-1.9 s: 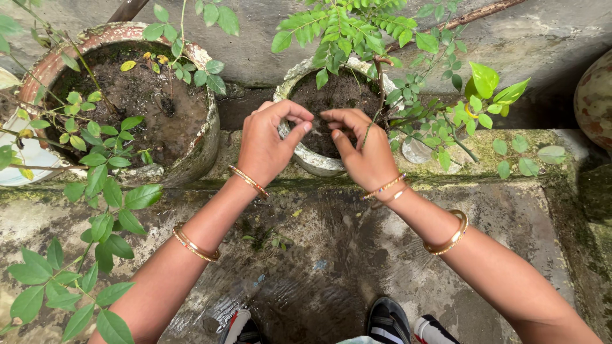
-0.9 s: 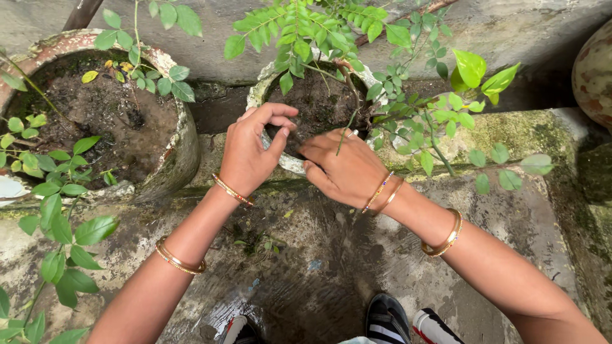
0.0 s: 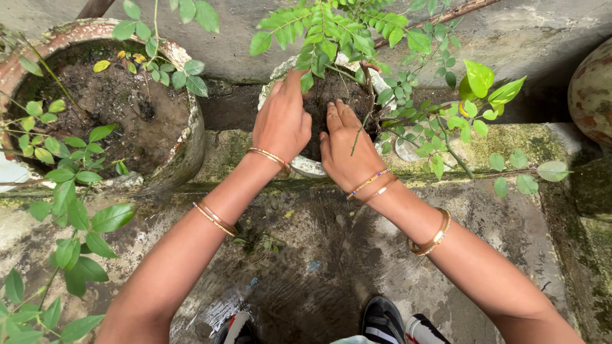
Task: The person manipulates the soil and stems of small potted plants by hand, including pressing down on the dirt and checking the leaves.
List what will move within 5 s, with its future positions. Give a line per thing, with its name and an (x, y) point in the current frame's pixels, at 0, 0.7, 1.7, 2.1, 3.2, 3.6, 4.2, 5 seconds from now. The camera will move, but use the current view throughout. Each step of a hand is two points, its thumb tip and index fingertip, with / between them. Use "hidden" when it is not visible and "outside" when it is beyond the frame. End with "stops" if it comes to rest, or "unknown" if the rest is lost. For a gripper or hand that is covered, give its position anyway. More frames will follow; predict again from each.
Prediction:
left hand: (300, 110)/(303, 73) (295, 118)/(299, 95) (296, 116)/(300, 95) (294, 117)/(299, 96) (300, 107)/(302, 99) (291, 134)/(293, 104) (271, 140)/(270, 125) (233, 227)/(234, 219)
right hand: (326, 135)/(332, 106) (328, 134)/(337, 106) (323, 131)/(333, 120) (322, 131)/(331, 110) (328, 135)/(321, 110) (319, 144)/(307, 114) (296, 167)/(278, 132) (239, 228)/(236, 216)

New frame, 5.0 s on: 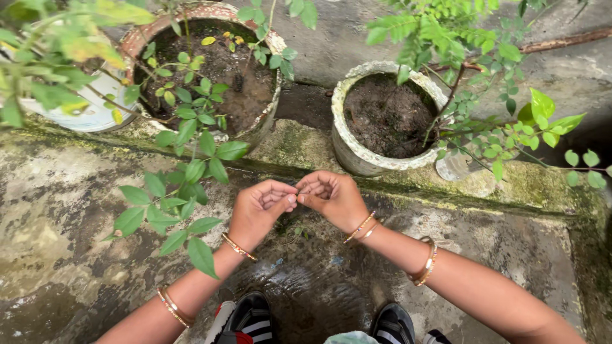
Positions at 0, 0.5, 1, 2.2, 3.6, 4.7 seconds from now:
left hand: (292, 198)/(294, 192) (282, 208)/(282, 203) (276, 211)/(283, 205) (317, 159)/(323, 146) (367, 101)/(364, 102) (374, 101)/(370, 93)
right hand: (299, 199)/(298, 188) (291, 207)/(292, 204) (293, 202)/(289, 198) (349, 159)/(349, 151) (381, 137)/(416, 96) (383, 126)/(404, 89)

